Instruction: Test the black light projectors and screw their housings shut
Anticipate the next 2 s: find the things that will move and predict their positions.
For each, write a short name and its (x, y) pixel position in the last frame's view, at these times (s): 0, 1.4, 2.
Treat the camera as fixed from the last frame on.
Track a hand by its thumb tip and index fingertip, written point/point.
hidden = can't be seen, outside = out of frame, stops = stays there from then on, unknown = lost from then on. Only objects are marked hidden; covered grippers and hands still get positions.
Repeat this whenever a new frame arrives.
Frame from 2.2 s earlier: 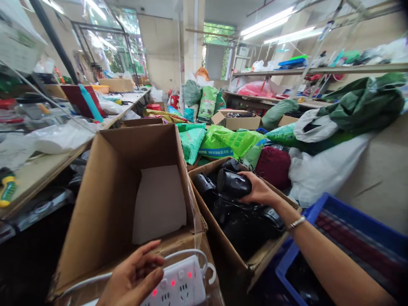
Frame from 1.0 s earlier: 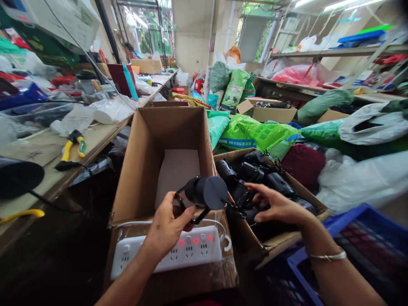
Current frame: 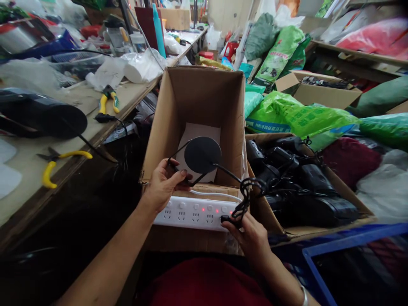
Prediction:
black light projector with cord: (203, 156) (189, 159) (188, 164)
left hand: (190, 172)/(178, 166) (182, 167)/(171, 162) (178, 170)/(172, 162)
right hand: (227, 221)/(231, 222) (225, 224)/(222, 224) (224, 222)/(220, 221)

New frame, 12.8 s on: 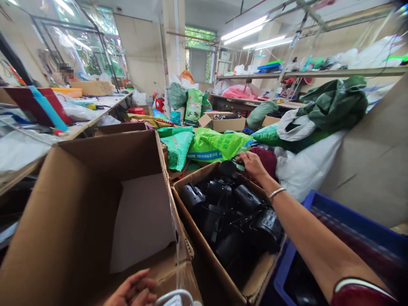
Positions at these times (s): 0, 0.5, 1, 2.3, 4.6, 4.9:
black light projector with cord: (228, 169) (221, 255) outside (151, 278) (51, 264) (52, 276)
right hand: (238, 153)/(238, 156) (253, 156)/(245, 173) (251, 260)/(252, 238) (230, 247)/(228, 221) (207, 294)/outside outside

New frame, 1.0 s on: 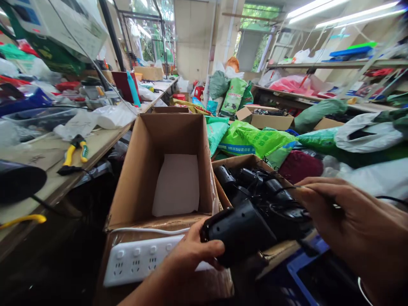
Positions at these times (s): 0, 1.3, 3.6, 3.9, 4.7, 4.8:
black light projector with cord: (237, 233) (200, 209) (156, 177) (150, 186) (169, 197) (174, 197)
left hand: (222, 243)/(223, 223) (186, 225)/(177, 214) (154, 207)/(149, 194) (143, 225)/(139, 209) (156, 233)/(149, 219) (161, 230)/(153, 215)
right hand: (296, 193)/(295, 190) (265, 207)/(263, 194) (236, 234)/(245, 248) (219, 288)/(217, 291) (241, 261)/(240, 264) (241, 256)/(237, 255)

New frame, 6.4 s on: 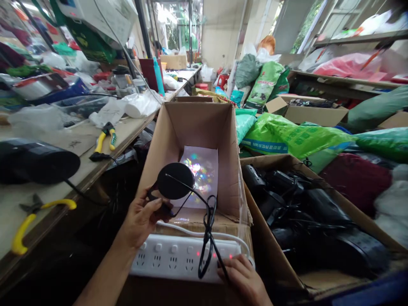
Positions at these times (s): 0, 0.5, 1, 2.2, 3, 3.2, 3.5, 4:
black light projector with cord: (175, 182) (175, 178) (176, 180) (215, 215) (248, 248) (245, 248) (239, 245) (235, 256)
left hand: (165, 200)/(160, 189) (165, 197)/(161, 186) (163, 197)/(160, 189) (193, 239)/(199, 232) (228, 224)/(230, 207) (228, 226)/(229, 212) (225, 232)/(225, 210) outside/(216, 227)
right hand: (226, 276)/(218, 276) (223, 273)/(217, 277) (223, 271)/(218, 275) (251, 246)/(248, 220) (268, 249)/(234, 273) (262, 255)/(231, 276) (261, 253)/(231, 272) (255, 297)/(248, 240)

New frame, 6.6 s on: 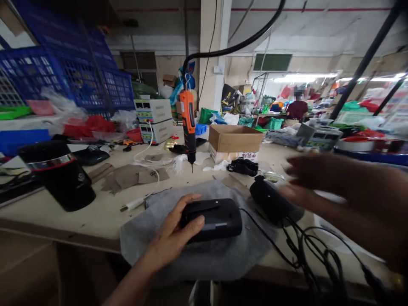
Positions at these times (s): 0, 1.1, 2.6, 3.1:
orange and black electric screwdriver: (189, 123) (174, 126) (207, 104) (207, 121)
left hand: (202, 217)/(200, 199) (208, 245)/(206, 215) (206, 240)/(202, 214) (208, 238)/(205, 210)
right hand: (279, 194)/(281, 169) (167, 126)/(182, 109) (207, 105)/(212, 120) (210, 117)/(219, 138)

